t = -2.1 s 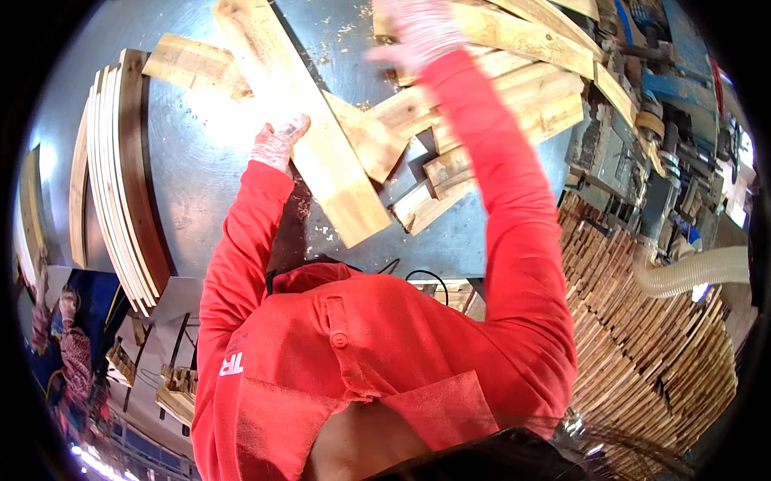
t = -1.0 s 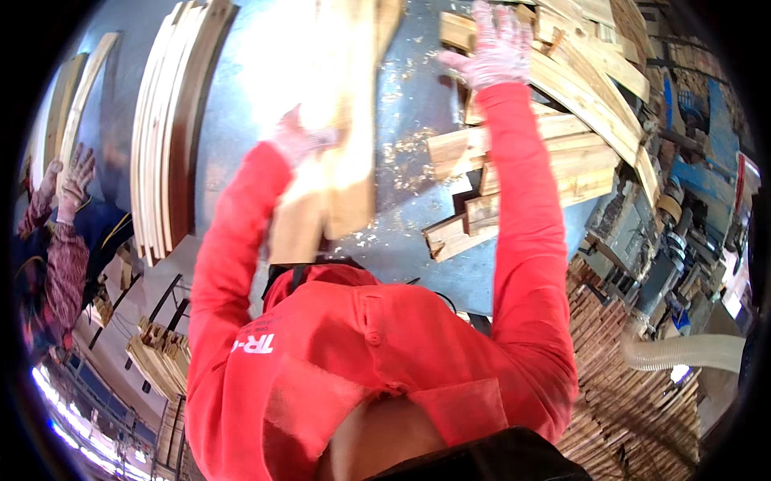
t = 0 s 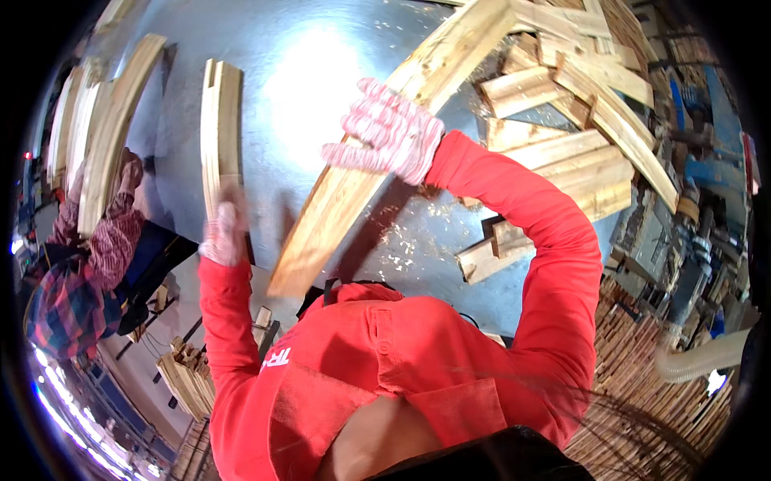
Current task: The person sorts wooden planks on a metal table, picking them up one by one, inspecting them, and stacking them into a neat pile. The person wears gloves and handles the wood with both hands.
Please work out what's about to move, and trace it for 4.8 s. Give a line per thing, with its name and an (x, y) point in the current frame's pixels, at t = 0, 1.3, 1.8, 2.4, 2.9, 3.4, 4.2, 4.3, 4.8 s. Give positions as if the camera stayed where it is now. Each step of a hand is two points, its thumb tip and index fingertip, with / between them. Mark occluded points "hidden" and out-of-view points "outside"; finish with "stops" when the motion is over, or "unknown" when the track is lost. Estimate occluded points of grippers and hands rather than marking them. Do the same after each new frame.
long yellowish wooden plank: (379, 150) (236, 171) (236, 171) (236, 171) hidden hidden hidden hidden hidden
bunch of knotty wooden planks: (560, 186) (548, 206) (456, 171) (374, 167) (341, 180) (329, 175) (283, 172) (262, 171) (271, 176)
left hand: (252, 203)/(238, 183) (504, 195)/(490, 156) (385, 189)/(366, 174) (300, 174)/(309, 159) (316, 190)/(314, 177) (293, 170)/(290, 168) (300, 164)/(282, 149) (282, 170)/(267, 155) (292, 181)/(250, 161)
right hand: (368, 150)/(326, 155) (553, 210)/(543, 199) (470, 157)/(464, 150) (418, 156)/(474, 126) (356, 139)/(399, 100) (327, 161)/(360, 121) (416, 156)/(447, 140) (370, 166)/(390, 148) (324, 129)/(346, 123)

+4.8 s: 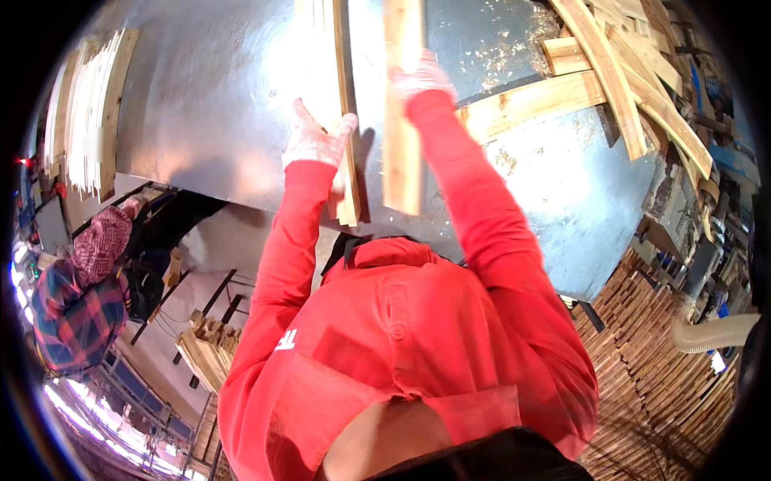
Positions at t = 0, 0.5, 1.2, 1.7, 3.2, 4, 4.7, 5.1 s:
bunch of knotty wooden planks: (334, 114) (227, 99) (264, 102) stops
light brown wooden plank: hidden (552, 35) (486, 64) (479, 75) (461, 78) (431, 92) (438, 121) (426, 85)
pale planed wooden plank: hidden hidden hidden (545, 75) (614, 79) (485, 100) (426, 121) (403, 89)
left hand: (348, 125)/(296, 104) (233, 168)/(197, 148) (449, 112)/(445, 105) (427, 116)/(420, 125) (411, 126)/(410, 118) (385, 114)/(370, 99) (414, 137)/(385, 117) (418, 142)/(368, 108)
right hand: (388, 69)/(407, 65) (530, 65)/(576, 50) (603, 55)/(623, 81) (466, 86)/(465, 74) (543, 88)/(519, 40) (462, 122)/(463, 118) (540, 93)/(548, 92) (509, 31)/(517, 26)

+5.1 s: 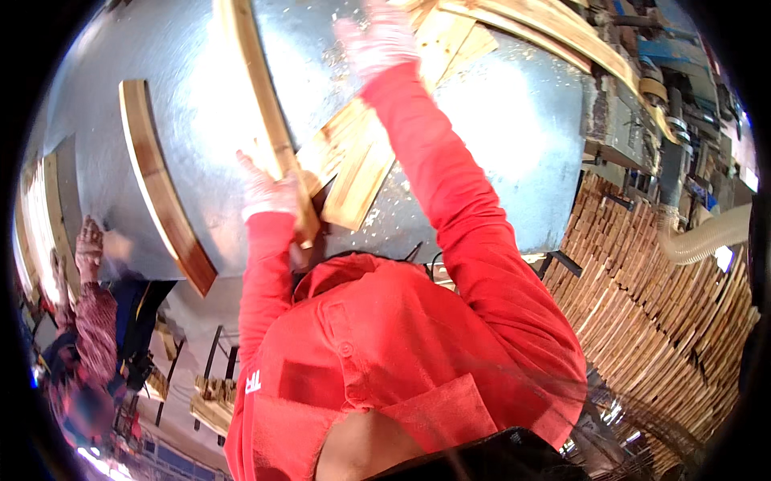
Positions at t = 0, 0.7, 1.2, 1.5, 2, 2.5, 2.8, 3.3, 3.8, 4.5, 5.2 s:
light brown wooden plank: (263, 120) (251, 109) (251, 116) (235, 160) (226, 176) (152, 147) (105, 191) (86, 157) stops
pale planed wooden plank: (271, 120) (252, 116) (264, 111) hidden hidden hidden hidden hidden hidden hidden hidden
thin pale wooden plank: hidden (496, 45) (331, 130) (274, 152) (273, 156) (230, 5) (153, 87) (187, 121) (170, 137) stops
wide knotty wooden plank: (385, 144) (385, 144) (385, 144) (385, 144) (385, 144) (385, 144) (385, 144) (385, 144) (385, 144) (316, 80) (223, 113)
pinkish wooden plank: hidden hidden hidden hidden hidden hidden hidden (410, 3) (361, 50) (308, 68) (203, 111)
left hand: (299, 165)/(248, 150) (266, 179)/(234, 150) (273, 169)/(242, 140) (251, 169)/(244, 147) (241, 174)/(233, 151) (191, 221)/(154, 206) (146, 247)/(119, 240) (163, 211)/(134, 199) (250, 160)/(204, 116) (333, 196)/(284, 156) (223, 197)/(201, 167)
right hand: (347, 19)/(359, 8) (469, 41)/(467, 38) (317, 212)/(312, 209) (258, 180)/(298, 118) (255, 156)/(279, 99) (258, 17)/outside (186, 39)/(178, 41) (183, 138)/(178, 138) (328, 87)/(300, 67) (315, 71)/(338, 58) (327, 92)/(318, 93)

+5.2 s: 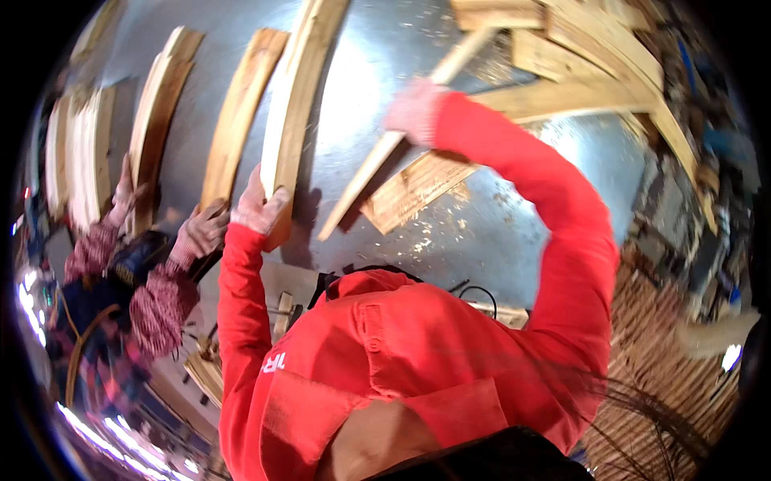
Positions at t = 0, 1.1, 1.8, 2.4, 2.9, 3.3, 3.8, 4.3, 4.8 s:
wide knotty wooden plank: (299, 114) (283, 151) (234, 132) (222, 143) (202, 124) (218, 121) stops
pinkish wooden plank: (284, 114) (271, 152) (224, 132) (214, 145) (188, 125) (187, 145) hidden hidden hidden
grainy wooden plank: (428, 183) (428, 183) (428, 183) (428, 183) (441, 159) (386, 97) (402, 127) (394, 119) (393, 158)
smooth wooden plank: (404, 126) (297, 145) (246, 129) hidden hidden hidden hidden hidden hidden
long golden wooden plank: (554, 99) (366, 164) (254, 127) (235, 139) (214, 120) (218, 136) hidden hidden hidden
slim wooden plank: hidden hidden (503, 42) (236, 142) (220, 119) (237, 115) (237, 115) (237, 115) hidden
long tan wooden plank: hidden hidden hidden hidden (532, 33) (518, 30) (400, 108) (397, 96) (338, 73)
brownish wooden plank: hidden hidden hidden hidden hidden hidden (618, 103) (577, 116) (408, 132)
left hand: (287, 196)/(270, 161) (273, 202)/(259, 173) (247, 218)/(217, 199) (249, 208)/(207, 193) (209, 211)/(175, 199) (378, 178)/(384, 165) (379, 169)/(389, 163) (394, 171)/(394, 168) (382, 162)/(371, 147)
right hand: (405, 121)/(396, 120) (397, 110)/(422, 95) (496, 48)/(514, 30) (242, 150)/(249, 127) (441, 177)/(416, 121) (450, 33)/outside (427, 103)/(445, 80) (556, 130)/(578, 87) (382, 139)/(414, 77)

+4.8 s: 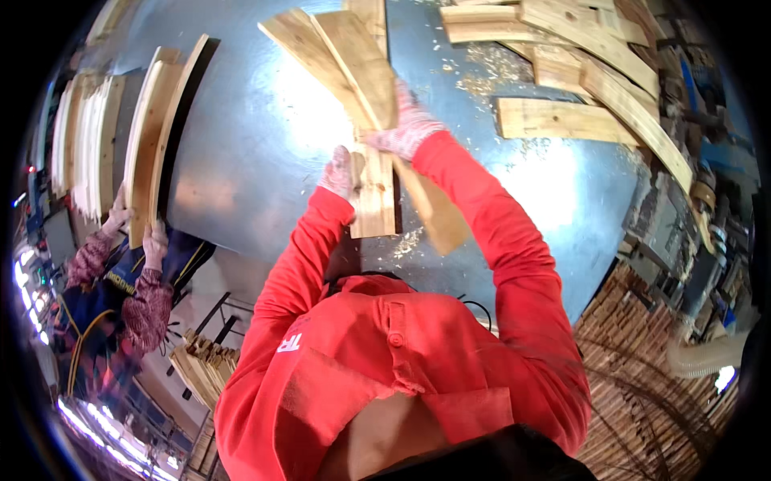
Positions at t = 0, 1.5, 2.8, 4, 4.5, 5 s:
long tan wooden plank: (331, 75) (294, 116) (294, 116) hidden hidden hidden
brownish wooden plank: (392, 132) (305, 120) hidden hidden hidden hidden
broad wooden plank: hidden (458, 89) (255, 119) (217, 118) hidden hidden
streaked wooden plank: hidden hidden hidden (436, 110) (438, 157) (380, 137)
honey-colored wooden plank: hidden hidden (619, 96) (571, 113) (474, 152) (401, 139)
pale knotted wooden plank: hidden hidden (573, 122) (573, 122) (571, 135) (534, 165)
left hand: (368, 164)/(358, 150) (437, 163)/(447, 136) (256, 210)/(220, 178) (393, 188)/(394, 182) (411, 199)/(415, 182) (348, 200)/(342, 178)
right hand: (367, 139)/(404, 80) (519, 135)/(517, 69) (395, 79)/(402, 34) (549, 96)/(543, 77) (509, 138)/(523, 93) (492, 173)/(491, 165)

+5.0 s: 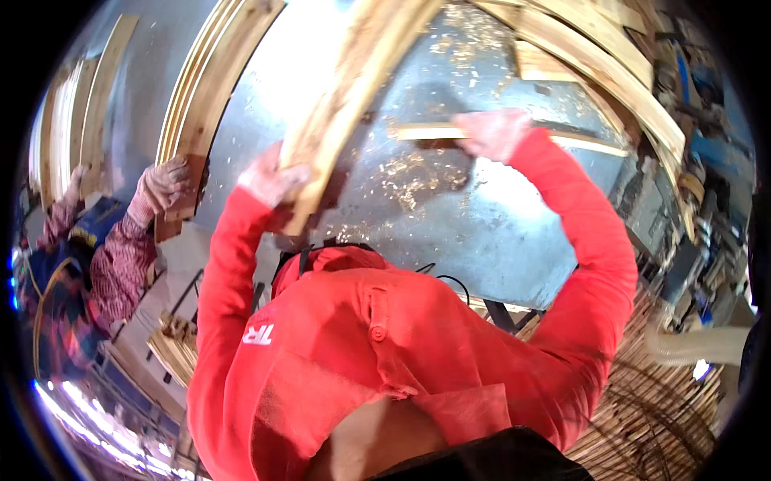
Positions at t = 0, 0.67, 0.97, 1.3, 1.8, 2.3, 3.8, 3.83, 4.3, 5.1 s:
streaked wooden plank: (343, 102) (277, 69) (257, 79) (195, 111) (215, 82) (295, 62) hidden hidden hidden hidden
honey-colored wooden plank: (361, 102) (284, 67) (263, 77) hidden hidden hidden hidden hidden hidden hidden
pale knotted wooden plank: (512, 135) (293, 63) (272, 79) hidden hidden hidden hidden hidden hidden hidden
long light wooden plank: hidden (537, 36) (536, 30) (314, 90) (251, 18) (251, 18) hidden hidden hidden hidden
yellow grained wooden plank: hidden hidden hidden hidden (557, 41) (304, 55) (264, 92) stops
dark-streaked wooden plank: hidden hidden hidden hidden hidden hidden (358, 85) (358, 85) (366, 101) (374, 76)
golden wooden plank: hidden hidden hidden hidden hidden hidden (491, 74) (465, 87) (373, 103) (391, 76)
left hand: (307, 170)/(303, 147) (291, 170)/(249, 138) (249, 176)/(226, 148) (198, 202)/(190, 169) (217, 191)/(205, 153) (275, 160)/(249, 132) (322, 147)/(318, 133) (326, 146)/(322, 132) (343, 175)/(326, 155) (346, 174)/(317, 144)
right hand: (466, 142)/(465, 133) (338, 31)/outside (512, 41)/(487, 11) (329, 149)/(336, 147) (500, 52)/(486, 6) (296, 142)/(280, 129) (451, 91)/(454, 90) (430, 107)/(433, 104) (558, 68)/(565, 22) (559, 67)/(569, 27)

